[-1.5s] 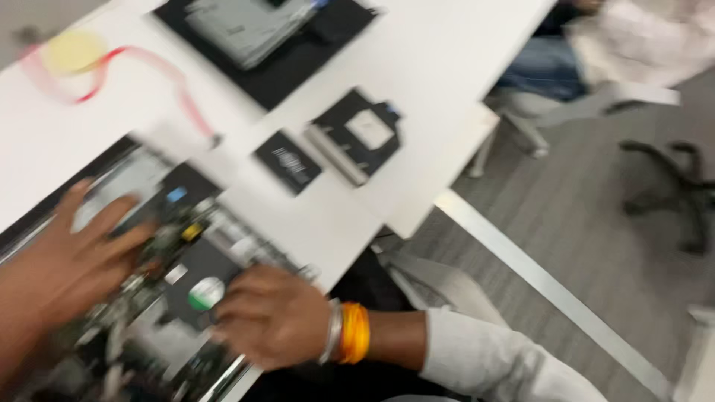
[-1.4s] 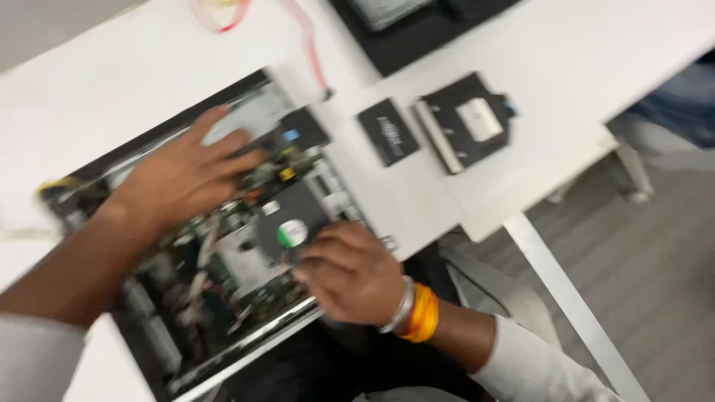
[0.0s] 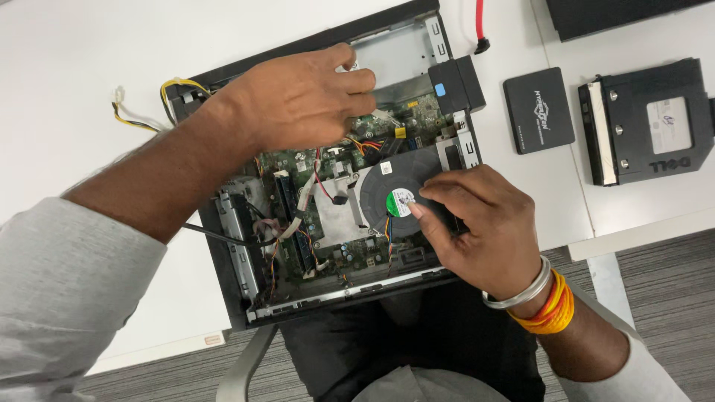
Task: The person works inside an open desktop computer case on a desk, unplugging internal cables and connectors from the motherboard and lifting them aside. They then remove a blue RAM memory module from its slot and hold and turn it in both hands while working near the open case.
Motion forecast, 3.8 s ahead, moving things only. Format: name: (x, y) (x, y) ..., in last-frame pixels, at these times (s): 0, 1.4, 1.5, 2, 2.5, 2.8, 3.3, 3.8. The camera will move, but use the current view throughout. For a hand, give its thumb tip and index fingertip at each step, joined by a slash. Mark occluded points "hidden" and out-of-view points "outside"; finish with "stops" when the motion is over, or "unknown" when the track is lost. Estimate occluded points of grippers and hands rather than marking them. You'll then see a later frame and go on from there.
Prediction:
grey ribbon cable with yellow plug: (305, 195) (277, 181) (243, 193) (116, 282) (143, 225) (171, 192) (170, 181) (209, 153)
black cable with green plug: (212, 233) (212, 233) (212, 233) (212, 233) (212, 233) (212, 233) (175, 208) (204, 174)
left hand: (293, 116)/(297, 122) (270, 198)/(261, 204) (245, 211)/(236, 224) (147, 249)/(151, 271) (94, 238)/(126, 222) (157, 220)/(101, 213) (181, 182)/(154, 167) (162, 161)/(155, 147)
right hand: (415, 205)/(427, 194) (423, 198)/(423, 190) (423, 197)/(425, 189) (430, 192)/(434, 187) (440, 185)/(444, 182) (467, 166)/(475, 165) (617, 84)/(599, 100) (606, 41)/(587, 67)

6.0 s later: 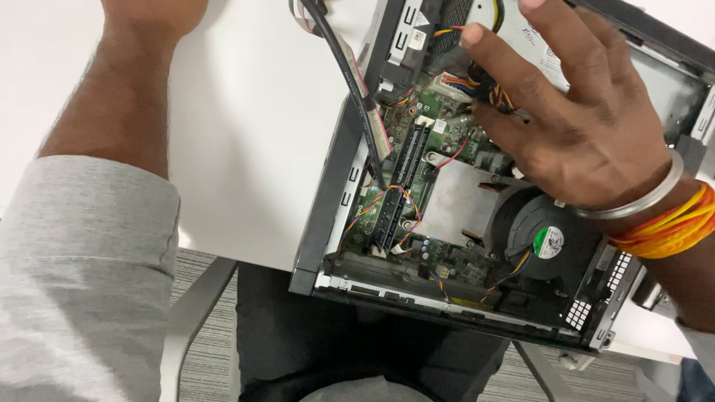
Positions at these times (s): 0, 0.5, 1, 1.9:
right hand: (498, 121)/(497, 105) (512, 121)/(507, 113) (521, 122)/(505, 106) (493, 126)/(474, 106)

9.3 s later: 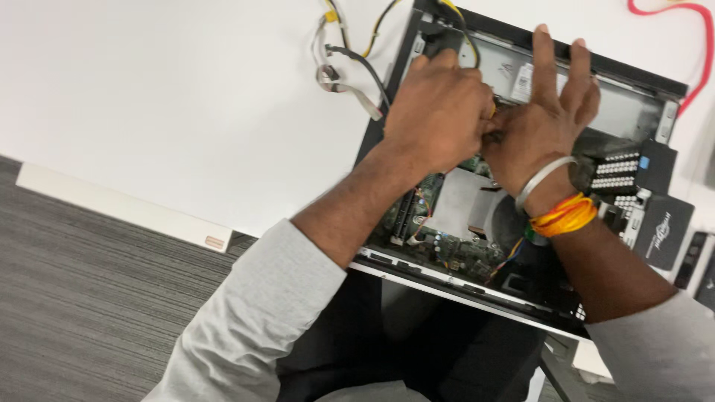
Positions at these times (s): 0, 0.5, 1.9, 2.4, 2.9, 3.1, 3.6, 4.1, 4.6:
red and yellow twisted cable: (492, 108) (487, 102) hidden (371, 37) (373, 58) (375, 66) (362, 74) stops
left hand: (475, 128)/(470, 124) (475, 116)/(463, 117) (455, 54)/(440, 84) (328, 37)/(324, 51) unknown
right hand: (490, 139)/(494, 130) (477, 137)/(477, 128) (521, 111)/(521, 97) (527, 94)/(524, 90) (516, 100)/(513, 91) (509, 99)/(509, 92) (531, 83)/(533, 81) (490, 117)/(499, 96) (493, 131)/(482, 113)

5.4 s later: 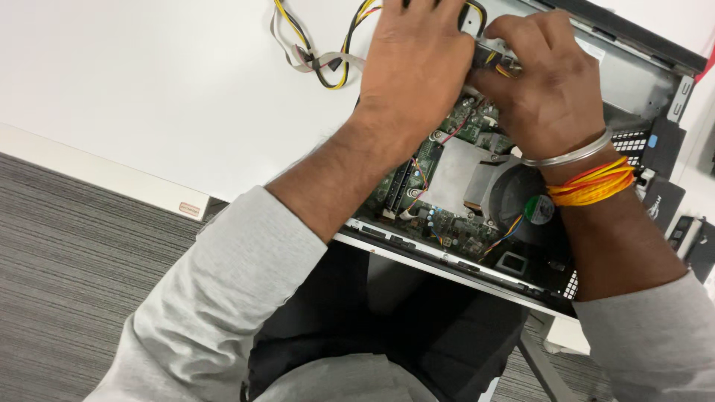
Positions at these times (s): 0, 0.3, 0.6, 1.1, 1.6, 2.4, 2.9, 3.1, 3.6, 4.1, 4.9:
grey ribbon cable with yellow plug: (318, 60) (318, 60) (318, 60) (318, 60) (318, 60) (318, 60) (318, 60) (318, 60) (278, 112) (293, 105) (293, 105)
black cable with green plug: hidden hidden hidden hidden hidden hidden hidden hidden (347, 155) (371, 73) (402, 102)
yellow and black power cable: (335, 76) (335, 76) (335, 76) (335, 76) (335, 76) (335, 76) (335, 76) (335, 76) (335, 76) (359, 11) (356, 13)
white 24-pin power connector with wires: (480, 67) (492, 70) (487, 66) (483, 64) (478, 68) (454, 89) (481, 92) (533, 69) (531, 83) (527, 85) (533, 79)
left hand: (454, 62)/(456, 52) (464, 59)/(467, 44) (456, 62)/(458, 48) (448, 65)/(449, 57) (443, 70)/(445, 57) (447, 81)/(432, 67) (460, 66)/(428, 67) (432, 97)/(420, 91) (324, 143)/(304, 147) (387, 29)/(382, 13) (423, 71)/(420, 69)
right hand: (492, 86)/(482, 81) (489, 78)/(486, 67) (484, 78)/(482, 67) (485, 86)/(476, 81) (491, 87)/(477, 77) (502, 80)/(484, 67) (475, 106)/(491, 48) (518, 81)/(526, 58) (517, 88)/(517, 40) (527, 94)/(514, 57) (556, 85)/(538, 59)

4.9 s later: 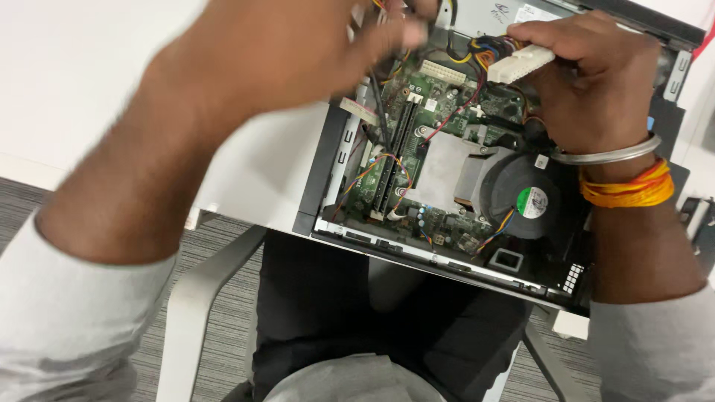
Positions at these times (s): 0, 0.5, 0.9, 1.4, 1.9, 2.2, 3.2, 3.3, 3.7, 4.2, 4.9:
grey ribbon cable with yellow plug: (357, 111) (319, 89) (240, 68) (279, 66) stops
black cable with green plug: (378, 100) (245, 64) (285, 21) (333, 5) stops
white 24-pin power connector with wires: (521, 64) (529, 75) (523, 77) (511, 79) (500, 59) (502, 64) (505, 57) (506, 58) (507, 58) stops
thin wire with small white plug: hidden (478, 112) (478, 112) (478, 112) (478, 112) (473, 112) (482, 94) (482, 96) (479, 97) (479, 101) (515, 131)
left hand: (400, 65)/(397, 63) (308, 145)/(347, 132) (343, 138)/(360, 127) (482, 99)/(477, 54) (482, 74)/(470, 49) (491, 72)/(473, 54) (487, 67)/(485, 36) (485, 65)/(484, 40) (484, 61)/(487, 34) (490, 62)/(484, 42) (496, 62)/(481, 32)
right hand: (547, 69)/(525, 42) (550, 76)/(528, 52) (548, 68)/(525, 47) (527, 71)/(517, 43) (510, 127)/(486, 110) (506, 140)/(481, 123) (503, 119)/(483, 94) (503, 119)/(486, 98) (504, 117)/(489, 108) (491, 105)/(499, 112) (529, 129)/(514, 125)

